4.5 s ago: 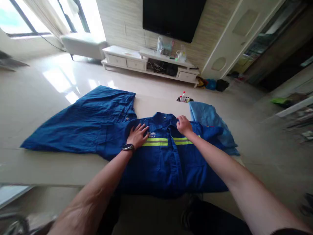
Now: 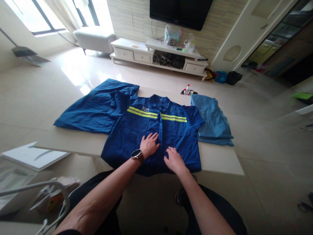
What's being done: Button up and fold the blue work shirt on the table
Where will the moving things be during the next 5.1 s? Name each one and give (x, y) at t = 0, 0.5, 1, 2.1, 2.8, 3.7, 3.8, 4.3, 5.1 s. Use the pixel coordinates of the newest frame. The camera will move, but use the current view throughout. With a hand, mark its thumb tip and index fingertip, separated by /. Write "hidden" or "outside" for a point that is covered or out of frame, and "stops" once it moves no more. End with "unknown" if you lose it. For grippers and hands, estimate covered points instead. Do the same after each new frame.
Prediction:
left hand: (159, 144)/(160, 135) (161, 144)/(159, 134) (156, 138)/(158, 132) (155, 141)/(159, 141) (157, 137)/(159, 137) (158, 136)/(161, 136) (158, 136)/(161, 136) (159, 135)/(162, 136) (160, 137)/(160, 135)
right hand: (165, 156)/(165, 152) (166, 156)/(165, 153) (165, 156)/(165, 153) (160, 141)/(158, 139) (163, 139)/(161, 138) (162, 137)/(161, 136) stops

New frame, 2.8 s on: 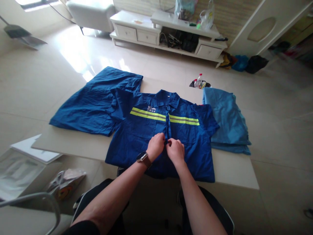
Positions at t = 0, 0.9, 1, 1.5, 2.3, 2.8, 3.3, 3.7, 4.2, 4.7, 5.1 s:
left hand: (162, 140)/(165, 140) (163, 140)/(167, 140) (163, 140)/(167, 140) (165, 139)/(168, 140) (166, 140)/(165, 138) (165, 141)/(167, 137) (166, 143)/(166, 137) (162, 144)/(165, 137) (163, 137)/(166, 135) (165, 131)/(166, 130) (164, 128)/(164, 129)
right hand: (169, 144)/(167, 142) (168, 142)/(167, 139) (168, 142)/(166, 139) (167, 143)/(166, 140) (169, 141)/(167, 140) (170, 139)/(169, 141) (170, 139)/(170, 141) (169, 138)/(169, 140) (171, 141)/(171, 142) (178, 144)/(177, 145) (176, 144)/(175, 145)

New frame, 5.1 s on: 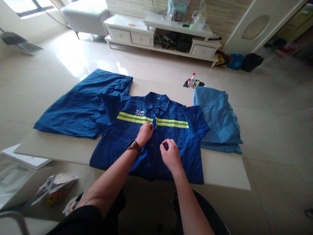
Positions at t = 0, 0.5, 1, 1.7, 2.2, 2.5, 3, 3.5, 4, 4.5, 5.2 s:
left hand: (153, 128)/(154, 130) (152, 130)/(155, 130) (153, 130)/(156, 130) (153, 131)/(155, 130) (153, 129)/(156, 130) (153, 130)/(156, 128) (154, 129)/(156, 132) (154, 130)/(156, 132) (152, 136)/(153, 132) (152, 148)/(150, 146) (155, 149)/(153, 152)
right hand: (163, 145)/(162, 146) (161, 145)/(161, 146) (159, 145)/(158, 147) (159, 145)/(158, 148) (159, 145)/(158, 147) (159, 146)/(158, 147) (159, 146)/(158, 147) (159, 146)/(159, 148) (162, 148)/(161, 149) (155, 156)/(156, 145) (153, 156)/(156, 148)

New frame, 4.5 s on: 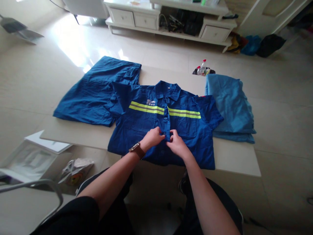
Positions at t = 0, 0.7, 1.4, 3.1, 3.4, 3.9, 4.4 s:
dark blue work shirt with reflective stripes: (165, 125) (165, 126) (164, 128) (159, 129) (160, 128) (162, 127) (162, 127)
left hand: (164, 136)/(161, 134) (167, 136)/(165, 139) (168, 135)/(169, 137) (166, 148)/(170, 135) stops
right hand: (167, 143)/(168, 133) (166, 143)/(169, 135) (165, 164)/(169, 164) (214, 112)/(216, 111) (216, 113)/(218, 113) (197, 121)/(195, 115) (191, 130)/(190, 121)

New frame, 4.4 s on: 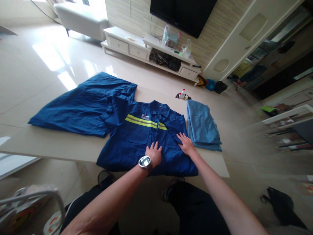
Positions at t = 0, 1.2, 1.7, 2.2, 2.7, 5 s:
dark blue work shirt with reflective stripes: (153, 140) (141, 136) (143, 142) (147, 141) (155, 140) (156, 146)
right hand: (179, 142)/(177, 134) (108, 103)/(107, 99) (148, 119)/(146, 119) (159, 132)/(158, 128) (178, 143)/(177, 138) (192, 178)/(193, 177)

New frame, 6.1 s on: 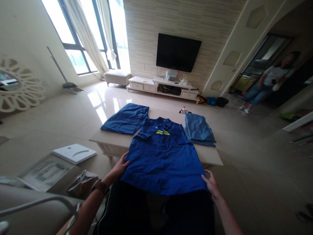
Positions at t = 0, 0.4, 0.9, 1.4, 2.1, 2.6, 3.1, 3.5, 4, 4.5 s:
dark blue work shirt with reflective stripes: (163, 151) (163, 157) (164, 142) (161, 135) (160, 139) (160, 139) (160, 139) (178, 135) (220, 124) (199, 125)
left hand: (132, 160)/(130, 152) (122, 170)/(128, 160) (127, 137)/(128, 143) (138, 120)/(136, 125) (148, 134)/(149, 129) (134, 146)/(130, 149) (138, 138)/(137, 140) (145, 111)/(146, 112) (187, 95)/(187, 96) (188, 112)/(185, 112)
right hand: (201, 174)/(202, 170) (216, 187)/(213, 180) (207, 152)/(209, 155) (188, 127)/(190, 131) (179, 140)/(178, 136) (184, 163)/(181, 154) (191, 161)/(185, 157) (221, 136)/(229, 134) (267, 120)/(283, 118) (196, 139)/(195, 134)

